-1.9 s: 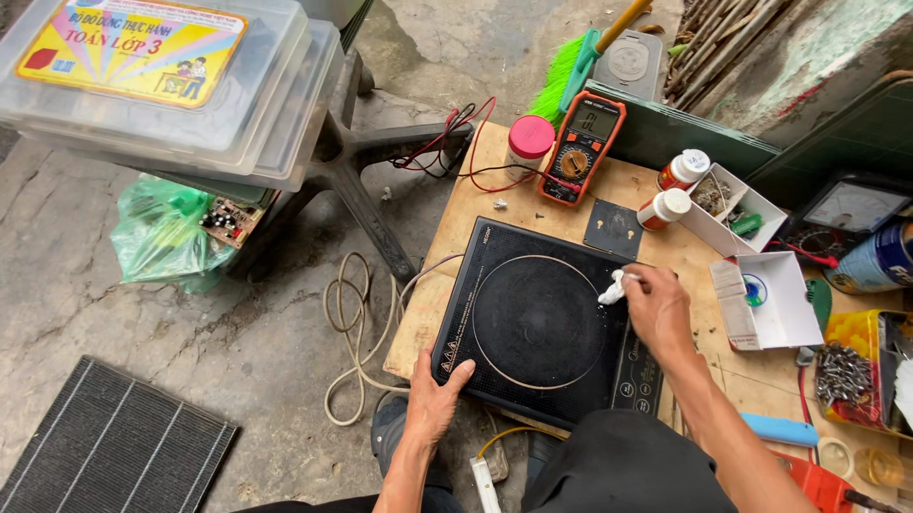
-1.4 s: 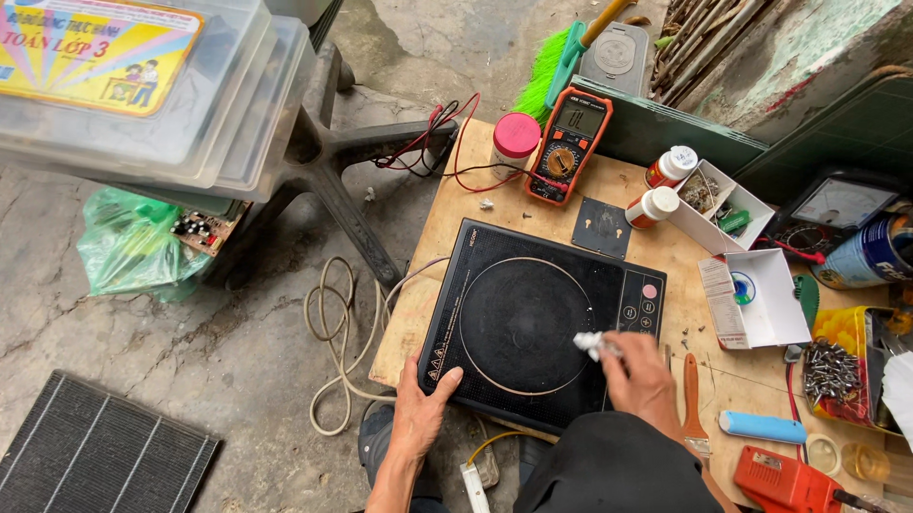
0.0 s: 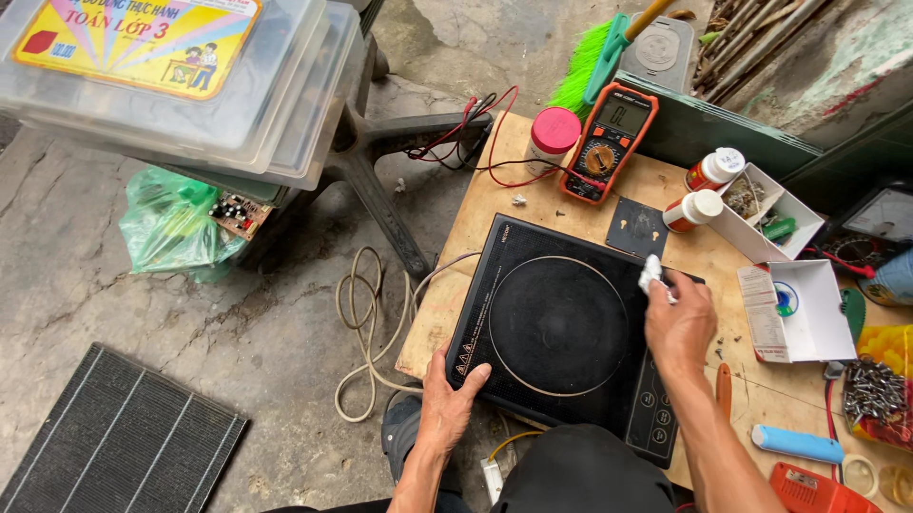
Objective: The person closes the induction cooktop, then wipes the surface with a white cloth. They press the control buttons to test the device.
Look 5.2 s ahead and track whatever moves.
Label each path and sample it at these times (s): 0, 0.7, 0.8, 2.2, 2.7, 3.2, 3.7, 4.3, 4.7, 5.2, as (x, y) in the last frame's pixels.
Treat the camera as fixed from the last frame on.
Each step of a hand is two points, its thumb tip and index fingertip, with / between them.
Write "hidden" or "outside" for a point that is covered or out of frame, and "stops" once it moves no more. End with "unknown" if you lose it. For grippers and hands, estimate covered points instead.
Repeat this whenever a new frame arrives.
small crumpled white cloth: (652, 275) (530, 283) (527, 272) (627, 362) (523, 409) (440, 336) (483, 207) (655, 262) (655, 332) (631, 401)
right hand: (656, 283)/(663, 271) (538, 297)/(533, 283) (541, 282)/(537, 274) (640, 376)/(636, 352) (539, 411)/(530, 407) (463, 337)/(448, 334) (493, 205)/(493, 202) (670, 268)/(663, 265) (660, 357)/(655, 352) (644, 430)/(633, 410)

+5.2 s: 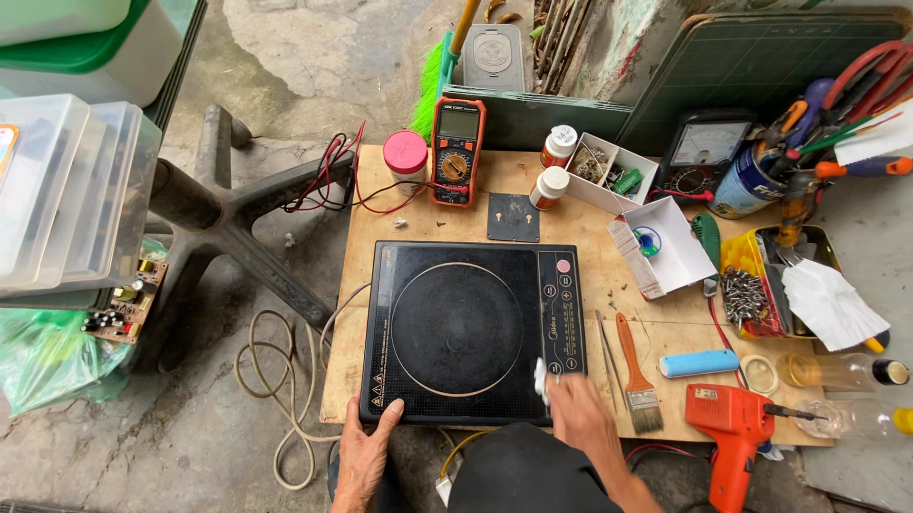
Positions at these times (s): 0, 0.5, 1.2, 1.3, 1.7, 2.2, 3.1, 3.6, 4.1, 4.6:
small crumpled white cloth: (541, 378) (556, 250) (574, 405) (557, 406) (540, 382) (550, 431) (347, 426) (642, 403) (585, 369) (551, 245)
left hand: (397, 401)/(374, 382) (396, 402)/(381, 387) (400, 403)/(379, 386) (401, 403)/(376, 384) (402, 404)/(372, 380) (401, 403)/(373, 382) (323, 394)/(362, 377) (370, 397)/(367, 374) (384, 333)/(352, 322) (386, 334)/(351, 322)
right hand: (559, 400)/(543, 386) (563, 257)/(562, 258) (584, 421)/(581, 406) (570, 422)/(566, 405) (548, 396)/(546, 385) (553, 439)/(557, 438) (362, 431)/(370, 434) (651, 409)/(656, 394) (588, 382)/(592, 368) (558, 242)/(556, 245)

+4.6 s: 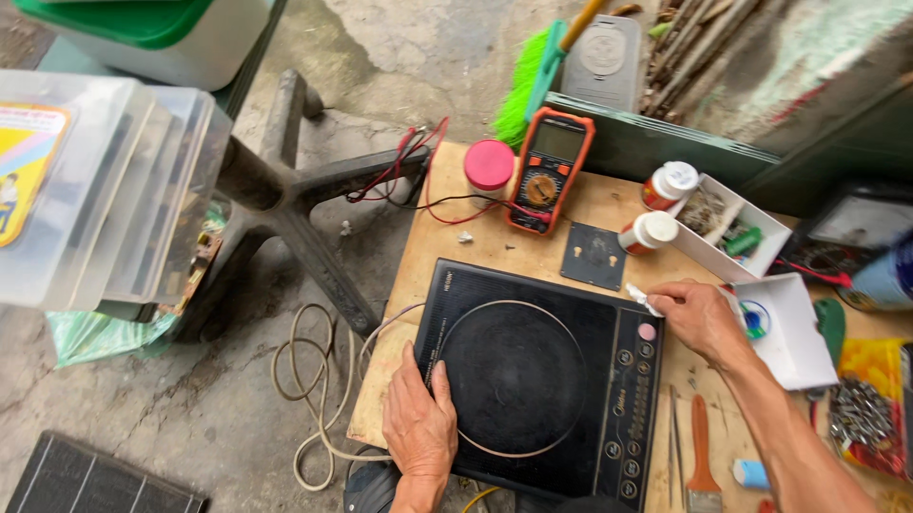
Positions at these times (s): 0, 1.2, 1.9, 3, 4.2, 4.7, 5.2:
small crumpled white cloth: (642, 298) (447, 249) (450, 308) (483, 445) (796, 415) stops
left hand: (440, 366)/(406, 346) (438, 369)/(401, 348) (431, 308)/(427, 298) (453, 468)/(468, 469) (500, 421)/(465, 371) (480, 399)/(459, 352) (415, 396)/(422, 418)
right hand: (653, 298)/(646, 299) (444, 256)/(452, 264) (488, 373)/(482, 317) (618, 497)/(641, 442) (730, 463)/(772, 423) (639, 423)/(650, 418) (643, 459)/(642, 452)

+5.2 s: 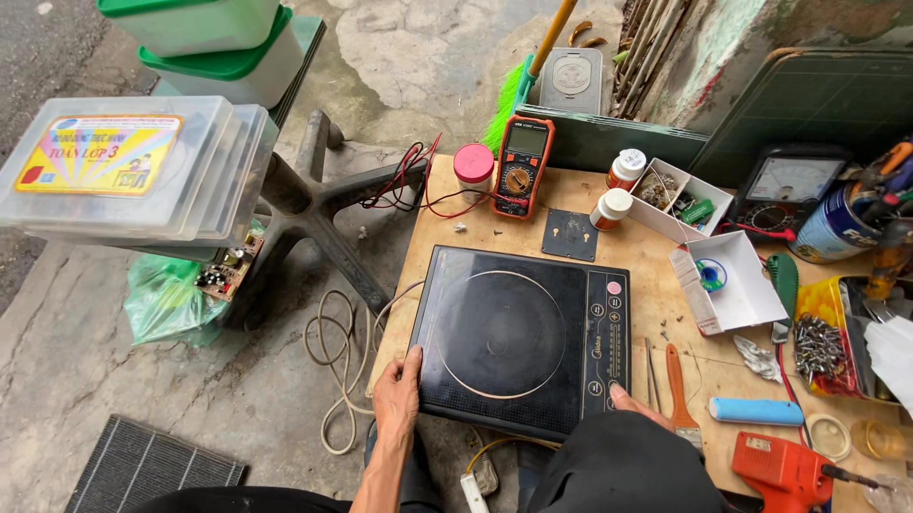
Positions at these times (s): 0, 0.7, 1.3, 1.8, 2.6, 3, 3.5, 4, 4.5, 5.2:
black induction cooktop: (522, 341) (509, 366) (507, 352) (509, 356) (493, 352) stops
small dark screw: (498, 232) (498, 232) (498, 232) (498, 232) (498, 232) (498, 232) (498, 232) (498, 232) (542, 265) (634, 333)
left hand: (415, 349)/(423, 372) (398, 376)/(403, 384) (409, 368)/(402, 369) (413, 376)/(406, 375) (407, 405)/(375, 389) (488, 448)/(497, 397) (477, 431)/(497, 397) (500, 324)/(500, 311) (495, 244)/(493, 245) (631, 336)/(626, 329)
right hand: (610, 391)/(615, 393) (604, 441)/(624, 401) (605, 410)/(627, 399) (585, 454)/(602, 399) (651, 380)/(649, 401) (665, 336)/(673, 325) (622, 347)/(619, 336) (578, 355)/(603, 340) (580, 358)/(604, 342) (656, 342)/(629, 331)

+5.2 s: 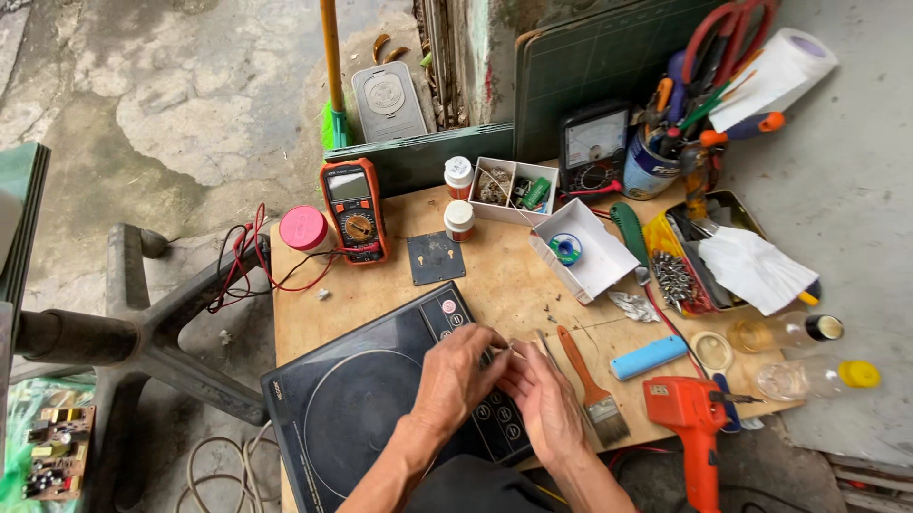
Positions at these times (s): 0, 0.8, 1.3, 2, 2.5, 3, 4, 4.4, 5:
black induction cooktop: (397, 410) (404, 410) (412, 394) (418, 375) (417, 377) (405, 376) (388, 380) stops
left hand: (505, 353)/(499, 348) (284, 472)/(285, 492) (307, 452)/(325, 483) (325, 423)/(326, 434) (325, 425)/(327, 432) (303, 411)/(308, 430) (238, 488)/(296, 492) (408, 420)/(364, 375) (444, 427)/(387, 349)
right hand: (531, 347)/(508, 340) (568, 313)/(565, 304) (588, 374)/(591, 352) (463, 347)/(494, 320) (465, 370)/(498, 362) (479, 376)/(495, 376) outside (484, 356)/(488, 337) (467, 289)/(479, 287)

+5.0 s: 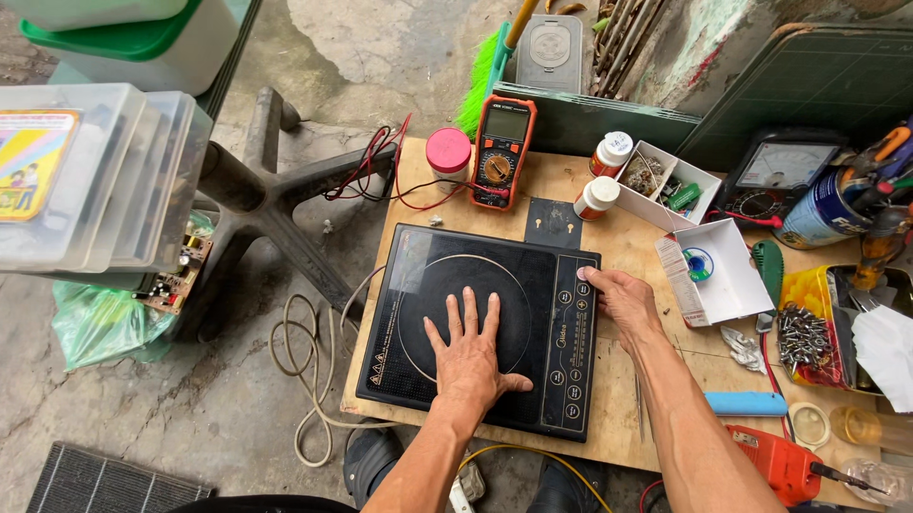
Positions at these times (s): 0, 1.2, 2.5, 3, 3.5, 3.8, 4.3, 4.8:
left hand: (530, 390)/(494, 296) (528, 389)/(492, 294) (531, 391)/(493, 300) (532, 384)/(498, 318) stops
right hand: (581, 270)/(588, 273) (581, 271)/(589, 275) (585, 309)/(594, 282) (598, 303)/(588, 271) (601, 305)/(583, 269) (603, 307)/(580, 270) stops

